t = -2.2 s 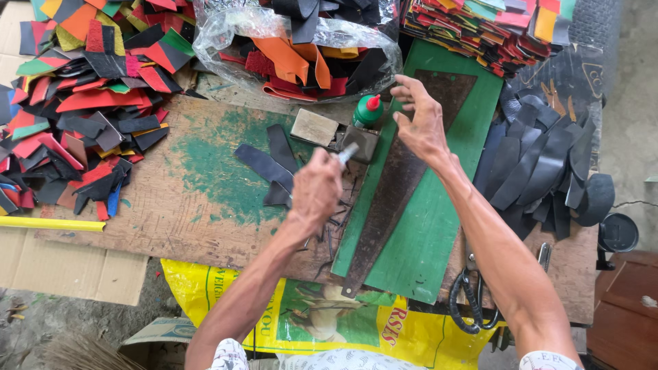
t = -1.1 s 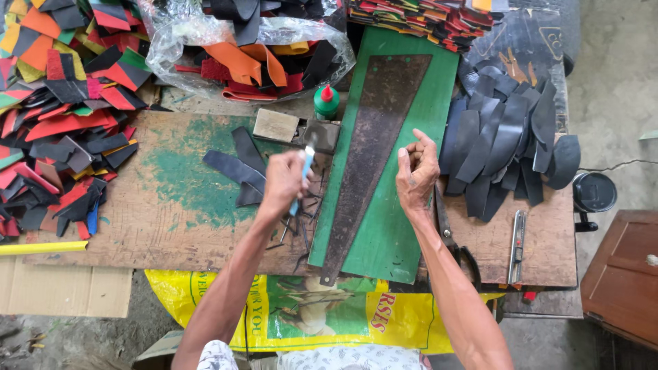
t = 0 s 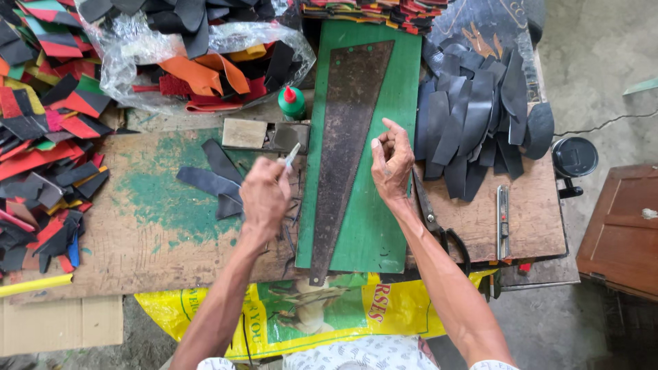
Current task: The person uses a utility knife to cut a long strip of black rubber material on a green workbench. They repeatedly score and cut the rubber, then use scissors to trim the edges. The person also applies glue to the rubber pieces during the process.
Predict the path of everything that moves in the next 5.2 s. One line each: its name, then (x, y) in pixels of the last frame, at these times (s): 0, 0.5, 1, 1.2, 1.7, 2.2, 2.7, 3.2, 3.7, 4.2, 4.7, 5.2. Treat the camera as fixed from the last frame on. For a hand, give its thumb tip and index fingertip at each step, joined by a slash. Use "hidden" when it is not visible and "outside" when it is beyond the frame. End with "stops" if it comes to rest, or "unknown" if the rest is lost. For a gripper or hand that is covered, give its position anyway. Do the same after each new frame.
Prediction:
blue-handled utility knife: (288, 161) (271, 154) (283, 178) (285, 179) (275, 175) (262, 168) (278, 299) (293, 286) (298, 301) (294, 290) (291, 288) (289, 289)
rusty hand saw blade: (344, 152) (344, 152) (344, 152) (344, 152) (344, 152) (344, 152) (336, 152) (337, 158) (343, 165) (336, 158) (334, 159) (331, 160)
left hand: (283, 165)/(280, 164) (280, 166)/(279, 165) (278, 163)/(285, 176) (274, 155)/(284, 171) (275, 159)/(281, 171) (261, 159)/(267, 169) (294, 289)/(292, 291) (309, 277)/(309, 276) (315, 292)/(317, 286) (311, 280)/(315, 282) (308, 276)/(313, 281) (305, 277)/(311, 282)
right hand: (377, 140)/(386, 120) (376, 141)/(384, 121) (375, 141)/(384, 121) (374, 140)/(384, 121) (374, 142)/(383, 123) (375, 144)/(384, 125) (323, 218)/(323, 188) (321, 222)/(319, 187) (331, 214)/(334, 191) (327, 204)/(325, 178) (325, 202)/(323, 177) (316, 230)/(321, 179)

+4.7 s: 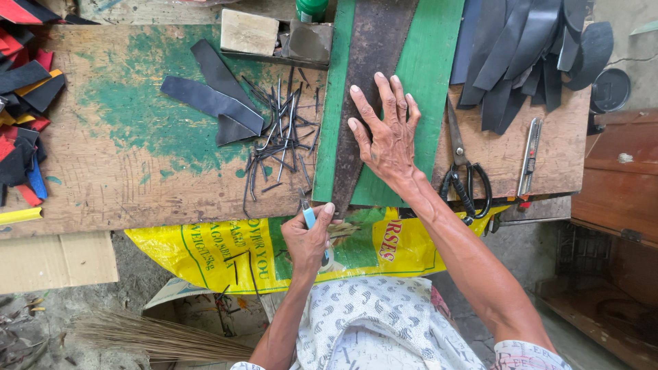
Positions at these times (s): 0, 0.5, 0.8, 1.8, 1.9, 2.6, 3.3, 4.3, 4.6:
blue-handled utility knife: (309, 218) (307, 219) (308, 217) (338, 143) (334, 146) (261, 226) (340, 138) stops
left hand: (329, 206)/(332, 210) (326, 207)/(330, 211) (326, 208)/(330, 211) (337, 154)/(338, 143) (333, 156)/(334, 146) (267, 240)/(262, 225) (339, 142)/(341, 136) (339, 142)/(339, 135) (337, 149)/(337, 141)
right hand: (352, 123)/(354, 91) (340, 155)/(351, 93) (340, 152)/(351, 96) (353, 156)/(355, 108) stops

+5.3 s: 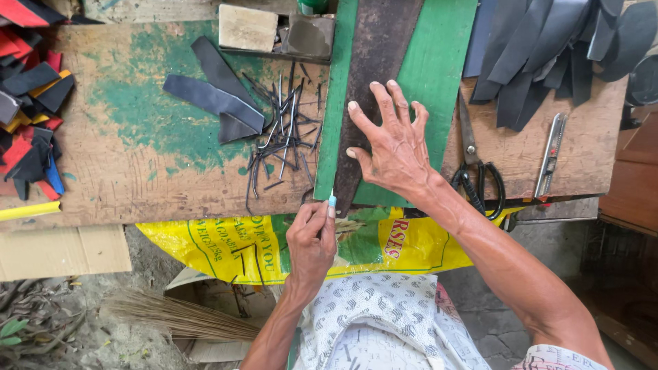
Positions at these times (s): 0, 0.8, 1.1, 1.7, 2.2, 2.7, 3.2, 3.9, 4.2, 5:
blue-handled utility knife: (332, 203) (340, 121) (343, 104) (344, 97) (345, 101) (341, 132) (337, 146) (345, 98) (345, 101) (343, 105)
left hand: (330, 211)/(331, 201) (339, 126)/(342, 117) (342, 108)/(344, 100) (344, 101)/(343, 92) (345, 106)/(346, 100) (340, 137)/(342, 129) (335, 155)/(337, 145) (343, 103)/(342, 95) (345, 106)/(345, 99) (340, 109)/(340, 100)
right hand: (355, 156)/(353, 108) (356, 155)/(353, 101) (359, 149)/(355, 93) (359, 145)/(356, 87) (359, 144)/(354, 87) (358, 145)/(354, 90) (355, 153)/(353, 90) (360, 145)/(354, 89) (362, 142)/(355, 88) (360, 139)/(353, 89)

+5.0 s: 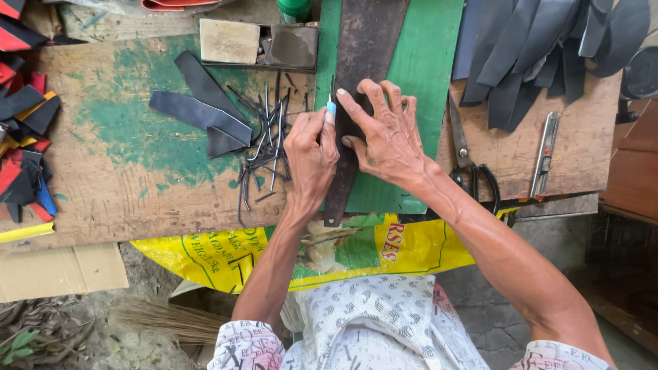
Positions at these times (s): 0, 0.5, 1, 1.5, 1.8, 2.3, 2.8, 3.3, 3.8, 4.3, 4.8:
blue-handled utility knife: (331, 108) (334, 109) (331, 130) (327, 152) (328, 151) (328, 150) (328, 159) (323, 171) (328, 150) (329, 149) (327, 158)
left hand: (328, 112)/(329, 104) (332, 113)/(333, 105) (328, 138)/(333, 130) (324, 157)/(325, 146) (325, 156)/(327, 147) (327, 156)/(328, 148) (325, 183)/(329, 169) (320, 178)/(320, 168) (326, 156)/(327, 146) (327, 156)/(329, 147) (326, 171)/(329, 159)
right hand: (351, 142)/(341, 92) (350, 142)/(342, 93) (351, 143)/(342, 94) (346, 149)/(341, 94) (345, 149)/(341, 93) (345, 153)/(341, 95) (346, 148)/(342, 88) (343, 153)/(340, 94) (344, 149)/(340, 122) (345, 149)/(339, 122) (344, 156)/(339, 119)

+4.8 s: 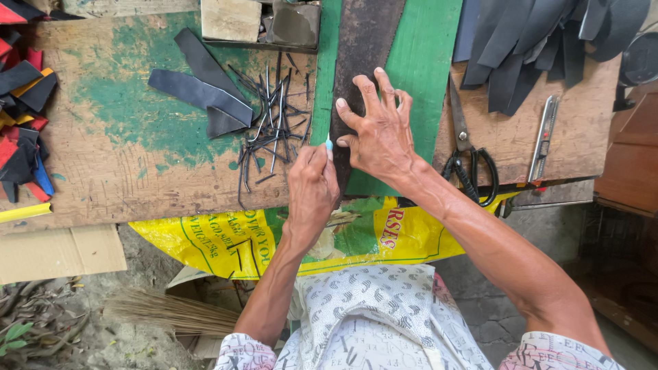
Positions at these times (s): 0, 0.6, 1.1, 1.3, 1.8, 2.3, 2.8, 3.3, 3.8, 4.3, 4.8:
blue-handled utility knife: (328, 147) (323, 189) (325, 153) (319, 149) (258, 211) (286, 197) (331, 164) (340, 127) (344, 131) (348, 135) (351, 139)
rusty hand saw blade: (361, 51) (361, 51) (361, 51) (361, 51) (341, 60) (350, 61) (353, 48) stops
black rubber strip: hidden hidden hidden hidden (342, 137) (403, 183) (373, 191) (445, 109) (360, 148) (357, 162) (361, 167)
left hand: (327, 160)/(330, 148) (322, 201)/(325, 186) (322, 160)/(322, 149) (324, 161)/(318, 149) (282, 208)/(268, 198) (298, 189)/(289, 181) (355, 174)/(340, 156) (363, 156)/(345, 134) (358, 173)/(357, 151) (355, 185)/(353, 161) (357, 188)/(355, 160)
right hand: (344, 147)/(340, 109) (344, 144)/(340, 107) (343, 146)/(338, 108) (343, 147)/(338, 110) (358, 113)/(374, 78) (425, 172)/(422, 142) (380, 182)/(375, 153) (434, 151)/(451, 119) (390, 168)/(379, 157) (377, 166)/(377, 165) (379, 172)/(373, 173)

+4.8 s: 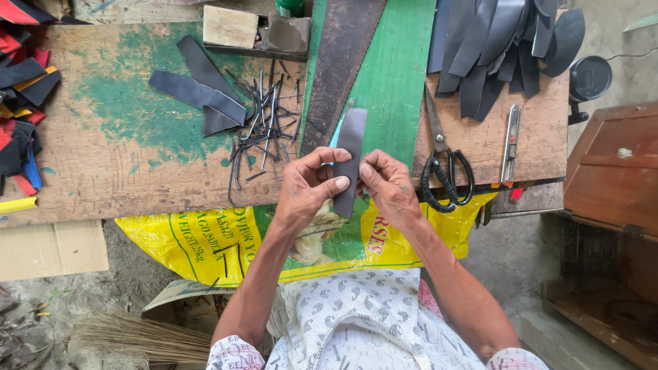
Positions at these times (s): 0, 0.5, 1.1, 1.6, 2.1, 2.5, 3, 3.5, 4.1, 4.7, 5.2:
blue-handled utility knife: (337, 134) (337, 134) (330, 138) (257, 192) (230, 196) (199, 213) (245, 202) (277, 196) (226, 171) (305, 214) (297, 207)
rusty hand saw blade: (340, 59) (340, 59) (340, 59) (340, 59) (340, 59) (340, 59) (340, 59) (340, 59) (321, 60) (353, 79) (348, 72)
black rubber strip: (349, 162) (317, 137) (461, 24) stops
blue-black rubber strip: (198, 95) (198, 95) (198, 95) (198, 95) (198, 95) (178, 93) (315, 115) (332, 119) (350, 126) (325, 118) hidden
left hand: (345, 180)/(343, 155) (326, 158)/(315, 142) (324, 165)/(312, 137) (275, 191)/(267, 191) (252, 197)/(254, 194) (216, 207)/(216, 211) (264, 198)/(261, 194) (295, 194)/(289, 194) (260, 175)/(263, 172) (325, 210)/(325, 208) (319, 203)/(325, 211)
right hand: (365, 168)/(360, 169) (352, 210)/(350, 194) outside (329, 213)/(322, 204) (317, 152)/(322, 159) (230, 121)/(220, 88) (351, 137)/(346, 132) (344, 153)/(351, 127) (358, 173)/(357, 134) (340, 134)/(345, 96) (334, 118)/(337, 82)

